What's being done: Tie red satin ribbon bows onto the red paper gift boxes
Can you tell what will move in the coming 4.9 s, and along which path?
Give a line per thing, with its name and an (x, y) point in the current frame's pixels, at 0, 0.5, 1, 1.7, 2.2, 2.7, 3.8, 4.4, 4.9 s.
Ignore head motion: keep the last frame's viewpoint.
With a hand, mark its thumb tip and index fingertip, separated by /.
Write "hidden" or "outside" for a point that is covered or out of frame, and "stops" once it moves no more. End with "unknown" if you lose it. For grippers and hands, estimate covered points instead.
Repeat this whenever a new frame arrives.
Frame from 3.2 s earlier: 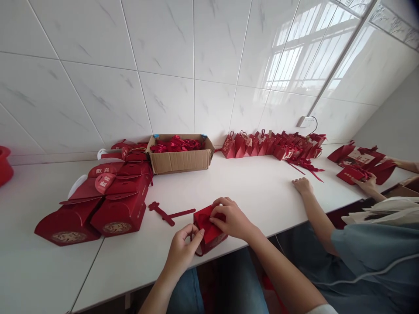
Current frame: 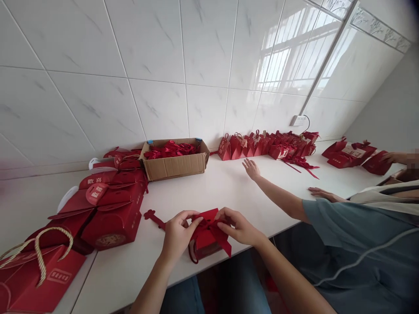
red gift box with ribbon bow: (208, 235) (207, 236) (207, 237) (207, 235) (208, 235) (223, 204) (271, 155) stops
red gift box with rope handles: (41, 279) (41, 279) (41, 279) (41, 279) (41, 279) (41, 279) (41, 279) (129, 257) (170, 247)
left hand: (200, 217)/(199, 216) (202, 219)/(204, 221) (200, 218)/(202, 223) (186, 219)/(186, 213) (190, 253)/(192, 230) (189, 247)/(189, 230) unknown
right hand: (219, 224)/(216, 223) (220, 226)/(208, 227) (222, 228)/(204, 227) (232, 219)/(224, 212) (221, 256)/(217, 208) (227, 212)/(231, 188) (251, 196)/(249, 191) stops

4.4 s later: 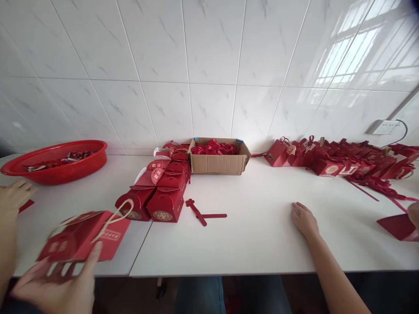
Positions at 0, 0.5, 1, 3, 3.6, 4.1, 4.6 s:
red gift box with rope handles: (174, 232) (207, 235) (239, 195) stops
red satin ribbon: hidden hidden hidden (244, 163) (261, 176) (264, 168) (284, 177)
right hand: (294, 210)/(292, 204) (293, 209)/(291, 203) (293, 209)/(290, 204) (255, 144)/(251, 146) (274, 143)/(272, 144) (301, 148)/(300, 154) (323, 154)/(322, 168)

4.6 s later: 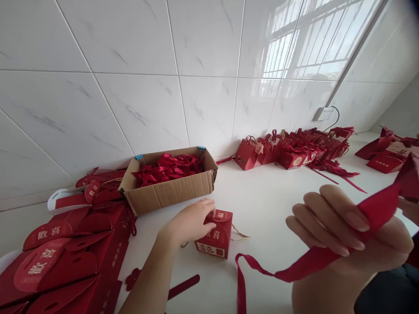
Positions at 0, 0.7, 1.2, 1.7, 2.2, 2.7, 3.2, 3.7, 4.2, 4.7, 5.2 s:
red satin ribbon: (295, 271) (266, 257) (251, 266) (249, 266) (242, 240) (251, 249) (227, 238) (226, 239) (225, 235) (223, 231) (225, 223)
left hand: (214, 224)/(213, 223) (208, 211)/(199, 226) (208, 226)/(212, 229) (210, 217)/(206, 228) (205, 226)/(198, 225) (191, 222)/(196, 219) (192, 217)/(197, 211) (194, 222)/(197, 222) (191, 197)/(190, 203) (188, 198)/(189, 190) (188, 217)/(187, 219)
right hand: (377, 223)/(359, 234) (246, 208)/(260, 220) (231, 222)/(241, 224) (225, 221)/(233, 230) (224, 195)/(224, 206) (287, 203)/(278, 220) (208, 219)/(213, 229) (205, 217)/(203, 227) (219, 202)/(216, 207) (229, 244)/(235, 237) (246, 226)/(251, 225)

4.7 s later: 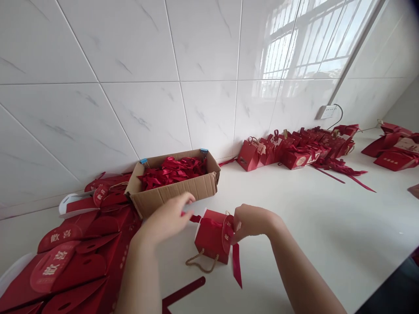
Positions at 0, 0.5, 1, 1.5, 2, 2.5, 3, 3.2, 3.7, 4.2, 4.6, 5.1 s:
red gift box with rope handles: (215, 236) (215, 236) (212, 240) (205, 240) (203, 235) (205, 227) (213, 244) (214, 263) (217, 283) (227, 286) (223, 287) (221, 288)
red satin ribbon: (227, 232) (228, 224) (227, 228) (226, 228) (226, 227) (225, 223) (237, 223) (235, 216) (237, 213) (243, 215) (246, 216) (240, 212)
left hand: (191, 200)/(192, 192) (192, 219)/(191, 221) (173, 214)/(177, 216) (181, 202)/(187, 203) (187, 201)/(195, 205) (183, 200)/(192, 196) (183, 200)/(199, 194) (180, 206)/(198, 198) (183, 206)/(197, 191) (185, 208)/(202, 201) (195, 208)/(194, 213) (212, 217)/(190, 171)
right hand: (233, 245)/(239, 238) (249, 227)/(255, 226) (244, 229)/(262, 236) (247, 225)/(252, 233) (263, 215)/(266, 223) (269, 223)/(259, 229) (251, 220)/(236, 214) (246, 206)/(234, 194) (252, 206)/(241, 193) (258, 202)/(247, 196) (262, 203)/(251, 197) (255, 205)/(245, 197)

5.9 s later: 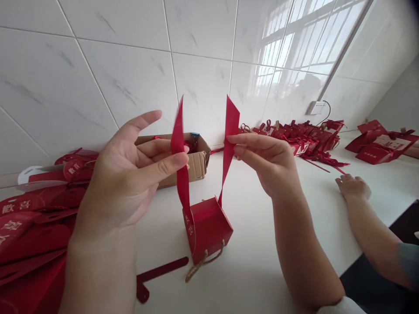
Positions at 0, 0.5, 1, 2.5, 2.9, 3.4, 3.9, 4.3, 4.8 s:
red satin ribbon: (227, 161) (225, 165) (223, 170) (218, 157) (223, 157) (213, 154) (207, 159) (211, 171) (203, 162)
left hand: (188, 157)/(162, 114) (191, 149)/(156, 149) (183, 146)/(177, 138) (181, 150)/(183, 138) (184, 153)/(189, 139) (210, 163)/(214, 160) (208, 160)/(198, 161) (204, 165)/(203, 159) (192, 160)/(197, 150)
right hand: (237, 148)/(228, 139) (233, 151)/(226, 143) (233, 156)/(227, 143) (226, 151)/(220, 135) (229, 149)/(222, 134) (220, 160)/(218, 133) (216, 170)/(199, 158) (220, 160)/(213, 173) (221, 168)/(202, 165)

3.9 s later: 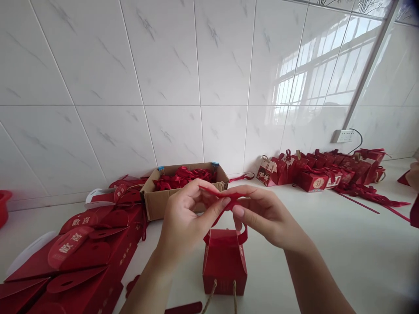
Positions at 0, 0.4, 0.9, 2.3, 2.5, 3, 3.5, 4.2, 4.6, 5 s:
red satin ribbon: (227, 198) (230, 207) (223, 199) (224, 244) (221, 246) (223, 249) (225, 246) (227, 247) (227, 247) (225, 253)
left hand: (228, 198)/(220, 198) (225, 202)/(223, 195) (215, 197)/(219, 187) (211, 251)/(202, 244) (212, 262)/(204, 249) (216, 269)/(206, 248) (217, 258)/(203, 255) (222, 256)/(205, 252) (217, 256)/(191, 244) (214, 263)/(188, 250)
right hand: (234, 209)/(221, 197) (238, 199)/(231, 209) (239, 205)/(223, 202) (230, 227)/(240, 236) (227, 238)/(241, 242) (229, 242)/(244, 247) (232, 238)/(252, 247) (234, 238)/(256, 251) (237, 240)/(260, 248) (240, 254)/(261, 258)

